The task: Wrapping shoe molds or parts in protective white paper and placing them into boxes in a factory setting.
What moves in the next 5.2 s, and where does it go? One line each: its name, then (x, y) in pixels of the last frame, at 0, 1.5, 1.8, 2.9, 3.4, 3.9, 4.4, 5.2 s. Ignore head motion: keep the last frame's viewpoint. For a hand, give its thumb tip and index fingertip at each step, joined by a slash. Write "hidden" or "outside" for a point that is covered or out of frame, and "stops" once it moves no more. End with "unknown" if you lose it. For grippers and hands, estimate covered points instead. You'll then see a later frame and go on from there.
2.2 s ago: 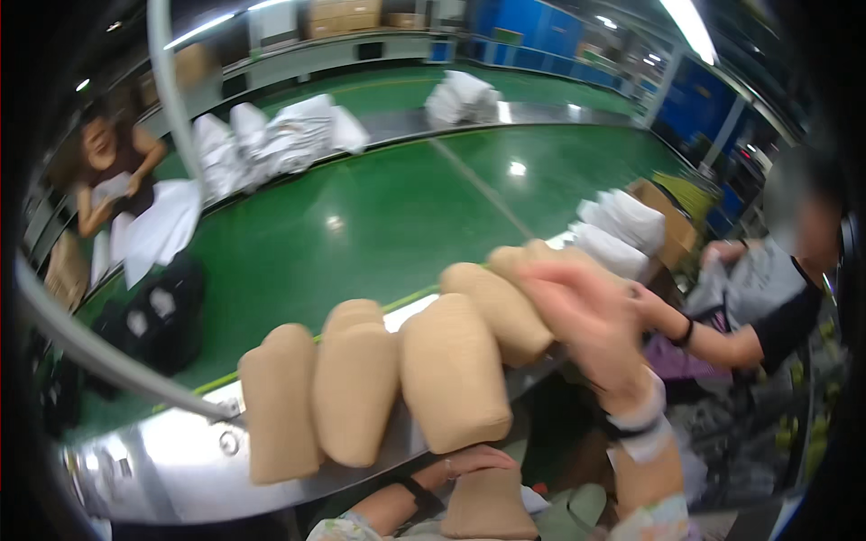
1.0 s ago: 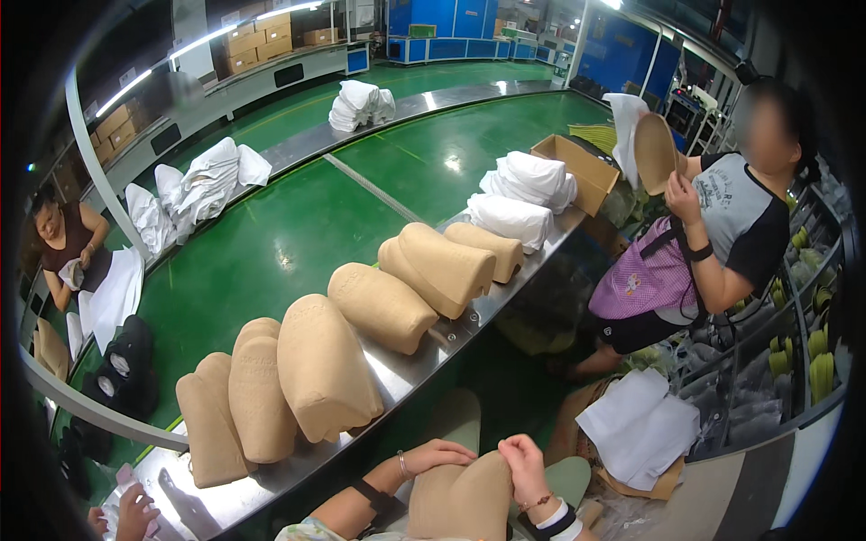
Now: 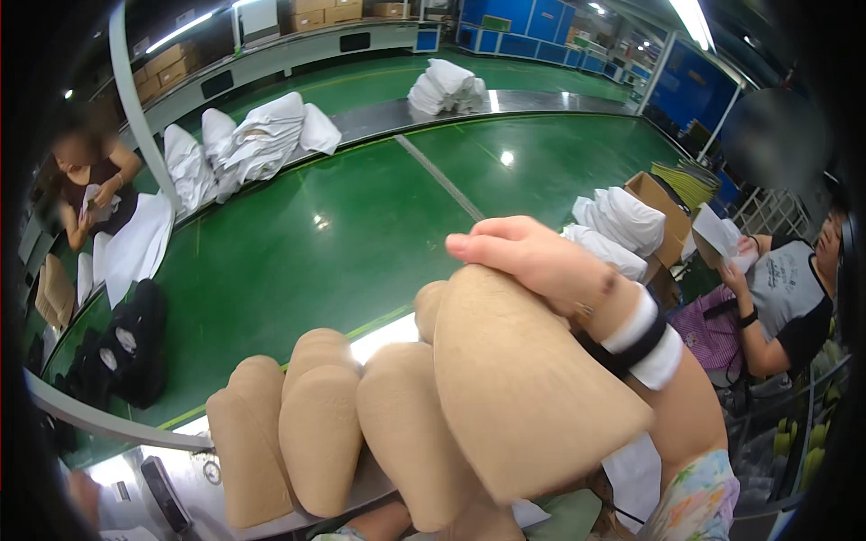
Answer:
tan molded shoe insert: (528, 390) (420, 431) (483, 439) (636, 293) (581, 292) (595, 289) stops
tan molded shoe insert: hidden (475, 513) (480, 513) hidden hidden hidden (508, 484) (494, 539)
left hand: (474, 474)/(485, 475) (497, 481)/(507, 483) (497, 480)/(510, 481) (516, 470)/(523, 474) (529, 459)/(539, 457) (555, 471)/(571, 465) (540, 467)/(543, 465) (513, 486)/(517, 488)
right hand: (450, 250)/(465, 278) (386, 311)/(397, 320) (489, 373)/(468, 351) (599, 251)/(604, 256) (540, 249)/(545, 248) (568, 235)/(575, 230) (561, 465)/(557, 462) (531, 485)/(535, 495)

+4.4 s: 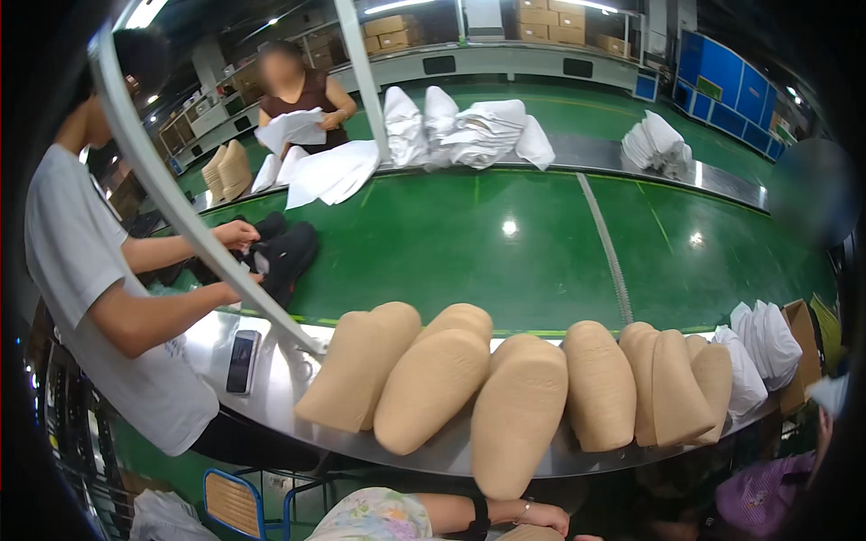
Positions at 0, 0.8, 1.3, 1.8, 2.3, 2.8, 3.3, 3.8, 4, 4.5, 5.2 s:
tan molded shoe insert: (530, 534) outside outside (724, 512) (711, 401) (697, 400) (714, 403) stops
tan molded shoe insert: hidden hidden hidden (515, 522) hidden hidden hidden hidden outside outside (591, 392)
left hand: (567, 535)/(570, 535) (534, 536)/(535, 540) (523, 536)/(530, 537) (533, 504)/(542, 512) (574, 482)/(580, 489) (576, 501)/(579, 508) (564, 527)/(567, 532) outside outside (536, 484)/(542, 495) (524, 476)/(534, 486)
right hand: outside/(584, 537) outside outside unknown

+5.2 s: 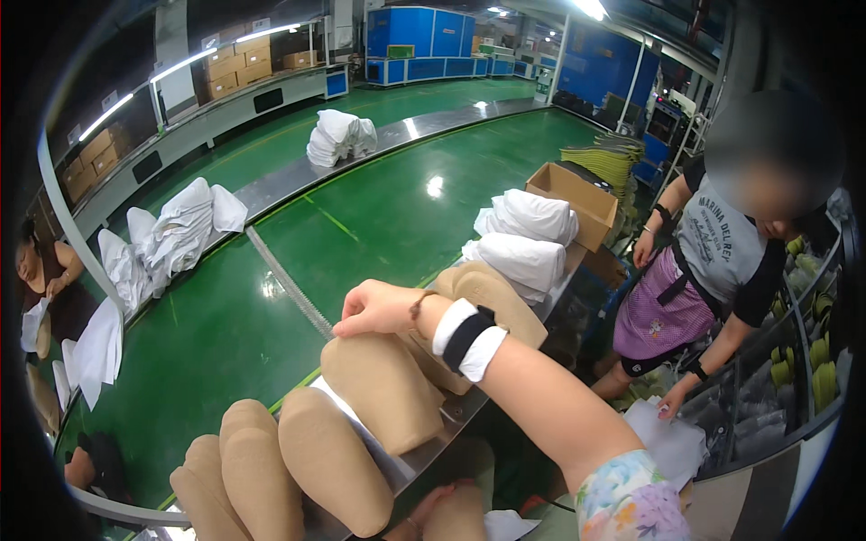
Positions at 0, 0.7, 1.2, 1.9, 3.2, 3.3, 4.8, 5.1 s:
tan molded shoe insert: (384, 391) (343, 365) stops
tan molded shoe insert: (457, 517) (454, 516) (473, 538) (577, 512) (415, 380) stops
tan molded shoe insert: hidden hidden hidden (443, 516) (481, 530) (480, 532) outside outside
white wrapping paper sheet: (510, 525) hidden hidden (502, 502) outside outside (434, 523) (437, 514)
left hand: (423, 477)/(441, 474) (479, 479)/(494, 475) (491, 501)/(502, 500) (421, 475)/(452, 475) (467, 480)/(475, 488) (467, 481)/(471, 488) (496, 508)/(491, 501) (500, 521)/(495, 517)
right hand: (346, 332)/(357, 324) (489, 480)/(489, 467) (501, 493)/(506, 497) (607, 439)/(601, 447) outside/(488, 511) outside/(488, 512) (510, 506)/(498, 499) (513, 520)/(503, 513)

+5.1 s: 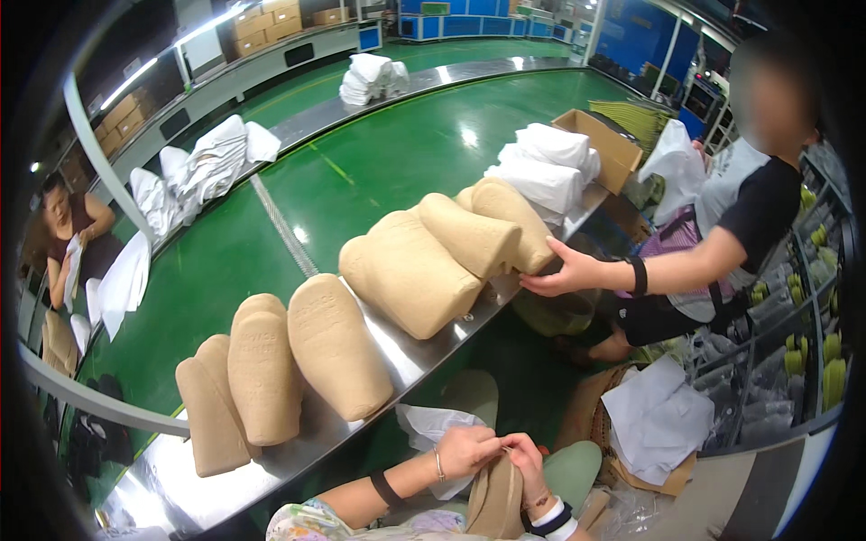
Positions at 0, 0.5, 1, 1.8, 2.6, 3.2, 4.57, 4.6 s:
tan molded shoe insert: (501, 496) (525, 495) (605, 325) (472, 230) stops
tan molded shoe insert: hidden (497, 455) (472, 454) (472, 448) (616, 455) (616, 354) (590, 340) (590, 337)
white wrapping paper sheet: (433, 436) (447, 455) (515, 471) (523, 457) (538, 396) (565, 413) stops
left hand: (495, 451)/(490, 445) (476, 429)/(474, 425) (458, 409)/(469, 406) (466, 399)/(479, 395) (514, 328)/(524, 334) (569, 365)/(573, 363) (597, 394)/(578, 333) (598, 395)/(580, 333)
right hand: (507, 450)/(499, 442) (561, 458)/(544, 460) (619, 234)/(614, 200) (442, 154)/(456, 142) (628, 450)/(631, 435) (594, 408)/(601, 393) (610, 385)/(586, 379) (610, 384)/(588, 380)

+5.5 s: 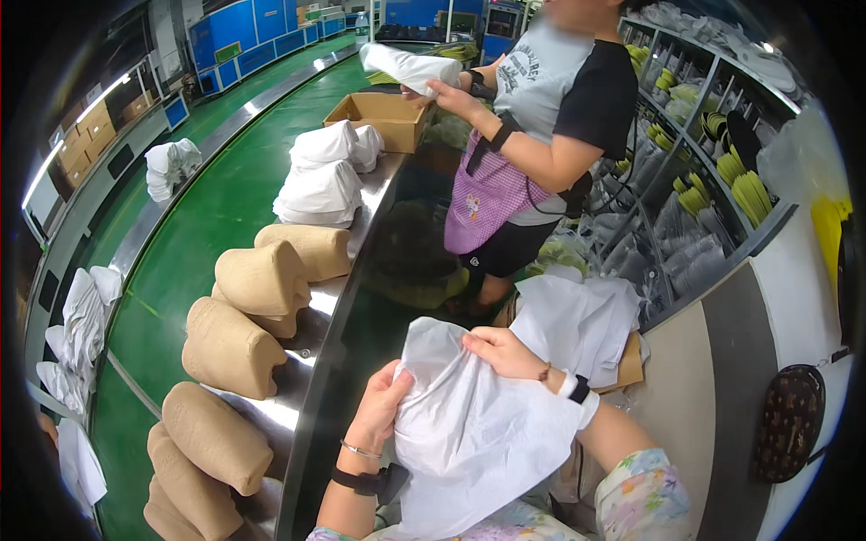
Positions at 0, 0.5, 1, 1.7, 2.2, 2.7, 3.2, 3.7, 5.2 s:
white wrapping paper sheet: (467, 426) (458, 409) (432, 386) (451, 366) (434, 351) (427, 347) (421, 335) (422, 341) (378, 289)
left hand: (409, 370)/(420, 364) (393, 356)/(394, 360) (394, 347)/(407, 348) (430, 365)/(442, 351) (440, 358)/(439, 331) (416, 341)/(429, 328) (420, 359)/(438, 323) (454, 382)/(450, 352) (314, 297)/(338, 274)
right hand: (467, 340)/(467, 355) (515, 315)/(518, 287) (442, 388)/(449, 353) (478, 349)/(461, 355) (477, 354)/(467, 331) (469, 383)/(476, 369) (490, 371)/(471, 352) (503, 349)/(478, 344) (408, 314)/(427, 272)

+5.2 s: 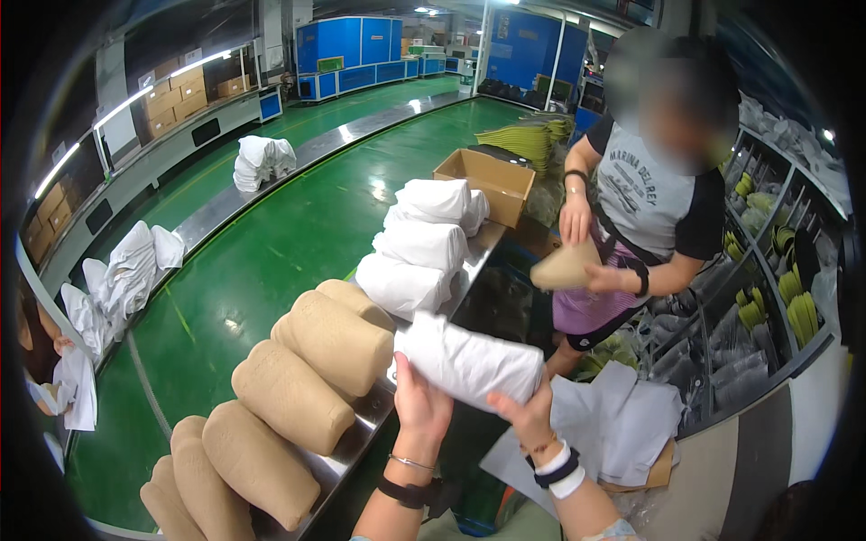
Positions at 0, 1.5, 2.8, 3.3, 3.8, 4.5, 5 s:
white wrapping paper sheet: (468, 362) (412, 279) (406, 289) stops
white wrapping paper sheet: hidden hidden (595, 406) (585, 410) (596, 407) (587, 427) (451, 492)
left hand: (402, 353)/(428, 336) (427, 290)/(387, 281) (486, 472)/(483, 464) (513, 458)/(510, 453) (580, 424)/(576, 427) (550, 422)/(566, 443) (426, 458)/(442, 464)
right hand: (493, 394)/(517, 357) (423, 305)/(447, 286) (569, 436)/(583, 434) (575, 440)/(578, 443) (584, 441)/(587, 444) (562, 480)/(570, 480) (409, 375)/(432, 328)

